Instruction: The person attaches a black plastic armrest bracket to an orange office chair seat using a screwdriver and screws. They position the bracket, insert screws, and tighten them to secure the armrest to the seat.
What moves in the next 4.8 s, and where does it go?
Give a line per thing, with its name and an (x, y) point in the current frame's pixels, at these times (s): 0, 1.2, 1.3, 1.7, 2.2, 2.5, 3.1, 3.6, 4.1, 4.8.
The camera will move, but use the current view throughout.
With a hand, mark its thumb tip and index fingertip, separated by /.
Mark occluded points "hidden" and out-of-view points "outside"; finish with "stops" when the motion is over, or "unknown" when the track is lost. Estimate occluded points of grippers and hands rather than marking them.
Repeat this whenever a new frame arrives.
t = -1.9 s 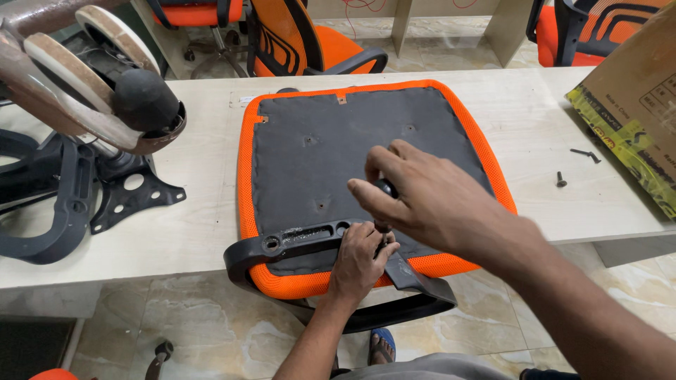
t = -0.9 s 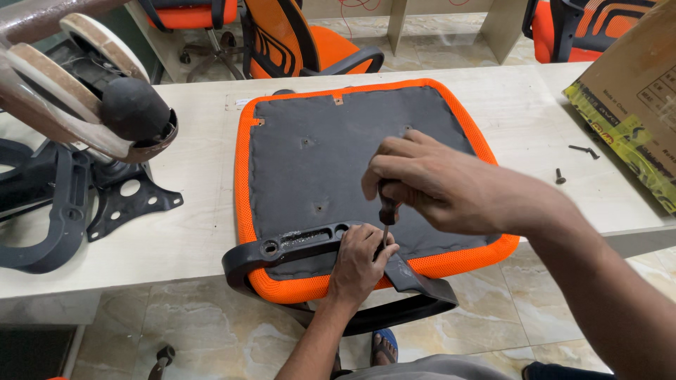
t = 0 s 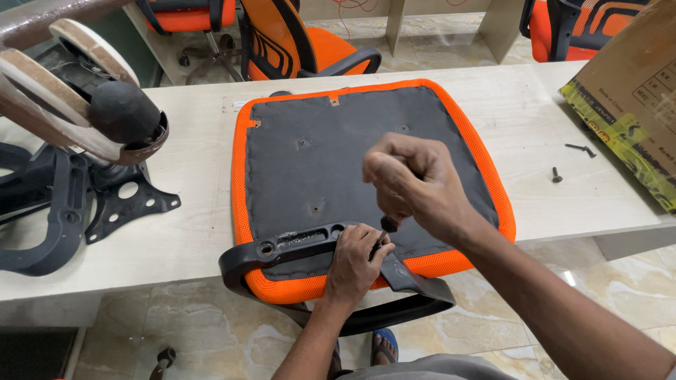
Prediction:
right hand: (368, 155)/(365, 176) (382, 182)/(371, 169) (388, 169)/(377, 169) (378, 155)/(396, 164) (370, 164)/(357, 179) (379, 179)/(376, 168) (379, 164)/(401, 175) (386, 142)/(379, 161) (375, 203)/(373, 220) (355, 186)/(363, 226)

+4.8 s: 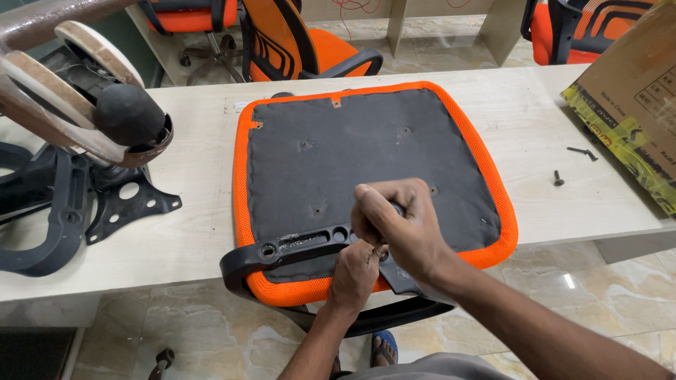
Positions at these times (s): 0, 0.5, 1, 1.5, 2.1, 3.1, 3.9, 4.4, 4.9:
black-handled screwdriver: (393, 214) (386, 215) (390, 199) (385, 201) (409, 196) (398, 216) (404, 211) stops
black screw: hidden hidden hidden hidden (390, 249) hidden (386, 236) (389, 221) (394, 214)
left hand: (387, 245)/(382, 246) (392, 243)/(384, 242) (396, 237)/(389, 236) (399, 246)/(393, 240) (387, 253)/(391, 243) (388, 249)/(372, 231) (387, 222)/(381, 221) (388, 215)/(385, 210) (389, 210)/(392, 203)
right hand: (357, 189)/(365, 230) (373, 146)/(363, 171) (391, 130)/(382, 149) (372, 144)/(368, 146) (410, 115)/(401, 146) (359, 221)/(353, 192) (390, 246)/(391, 232) (400, 224)/(391, 217) (405, 218)/(403, 218)

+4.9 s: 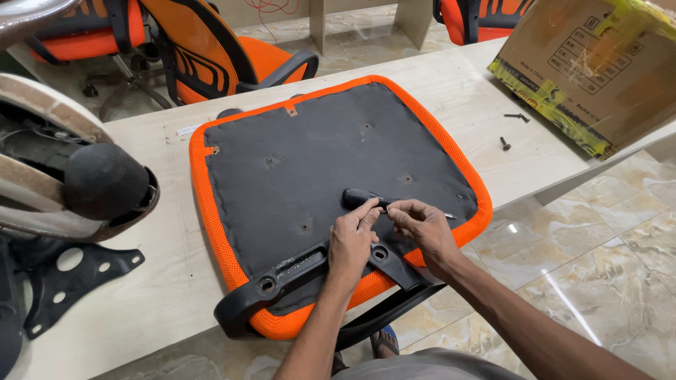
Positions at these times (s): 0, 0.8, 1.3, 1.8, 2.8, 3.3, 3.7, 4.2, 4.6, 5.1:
black plastic armrest: (330, 283) (330, 283) (333, 279) (337, 275) (336, 287) (328, 290) (318, 325) outside outside outside
black screw: (383, 210) (375, 207) (478, 160) (474, 156) (471, 168) (471, 168) (471, 168) (471, 168) hidden hidden
left hand: (378, 207)/(377, 200) (370, 208)/(372, 200) (378, 210)/(374, 212) (363, 212)/(357, 216) (299, 287)/(253, 264) (287, 293)/(240, 281) (277, 342)/(228, 334) outside outside outside
right hand: (392, 211)/(389, 211) (378, 204)/(375, 207) (476, 164)/(481, 160) (467, 156)/(465, 154) (399, 293)/(409, 255) (398, 297)/(399, 260) (398, 329)/(397, 302) outside/(361, 346) outside outside

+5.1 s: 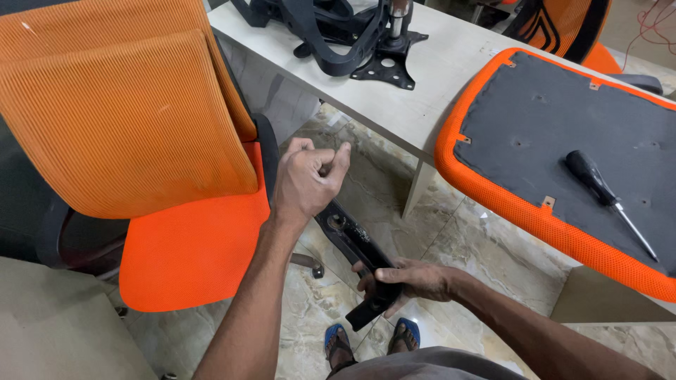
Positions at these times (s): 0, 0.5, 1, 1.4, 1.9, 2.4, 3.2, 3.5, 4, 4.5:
black plastic armrest: (359, 259) (281, 233) (199, 203) (181, 204) (190, 195) (210, 194) (186, 185) (201, 183) (201, 183) hidden
left hand: (352, 147)/(327, 180) (268, 133)/(227, 99) (155, 168)/(142, 145) (154, 171)/(172, 130) (174, 163)/(181, 134) (195, 153)/(198, 134) (226, 136)/(220, 120) (323, 175)/(332, 157) (422, 174)/(429, 167) (534, 184)/(535, 152)
right hand: (379, 271)/(358, 268) (251, 296)/(239, 286) (181, 232)/(177, 230) (231, 173)/(238, 160) (231, 175)/(240, 165) (267, 171)/(271, 166) (282, 161)/(280, 166) (346, 183)/(336, 181) (448, 183)/(444, 179) (596, 208)/(613, 204)

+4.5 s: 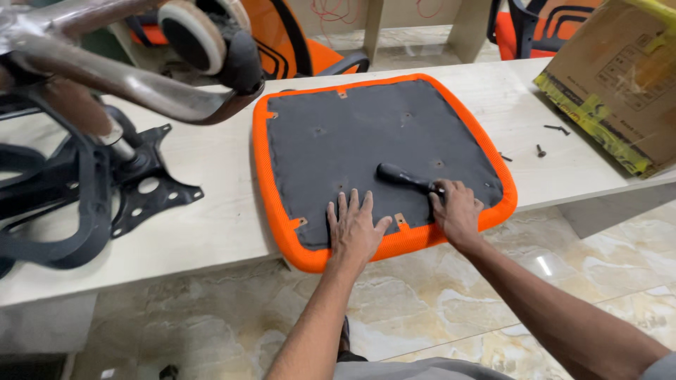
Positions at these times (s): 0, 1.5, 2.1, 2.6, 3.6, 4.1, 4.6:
black-handled screwdriver: (425, 186) (496, 119) stops
black screw: (506, 158) (506, 158) (546, 144) (553, 140) (567, 131) stops
left hand: (390, 220)/(367, 191) (492, 138)/(486, 138) (497, 129)/(490, 132) (496, 133)/(490, 134) (494, 132)/(488, 130) (454, 162)/(434, 150) (384, 170)/(360, 156)
right hand: (431, 197)/(437, 186) (508, 133)/(507, 121) (542, 148)/(541, 143) (543, 135)/(542, 129) (535, 138)/(535, 127) (482, 152)/(478, 149) (495, 177)/(494, 182)

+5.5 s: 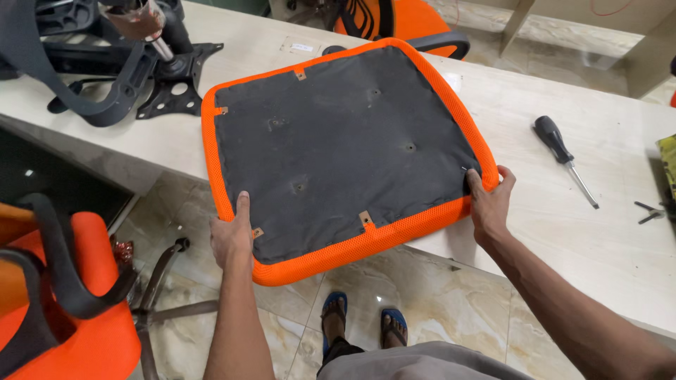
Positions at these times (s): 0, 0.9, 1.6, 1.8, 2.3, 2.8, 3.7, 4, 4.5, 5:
orange chair seat with black underside: (343, 156) (343, 167) (343, 168) (343, 167) (347, 149) (355, 149) (338, 156) (338, 165) (346, 172) (349, 166)
left hand: (247, 195)/(224, 220) (250, 220)/(234, 246) (251, 220)/(230, 238) (249, 219)/(232, 237) (340, 230)/(322, 249) (258, 179)/(241, 205) (329, 270)/(324, 281) (278, 216)/(277, 226) (352, 258)/(331, 262) (273, 217)/(278, 228)
right hand: (469, 174)/(497, 171) (460, 166)/(464, 162) (469, 170)/(498, 167) (465, 176)/(499, 179) (421, 180)/(457, 163) (422, 234)/(448, 225) (452, 174)/(486, 184) (387, 238)/(430, 235) (459, 211)/(471, 206) (456, 228)/(462, 229)

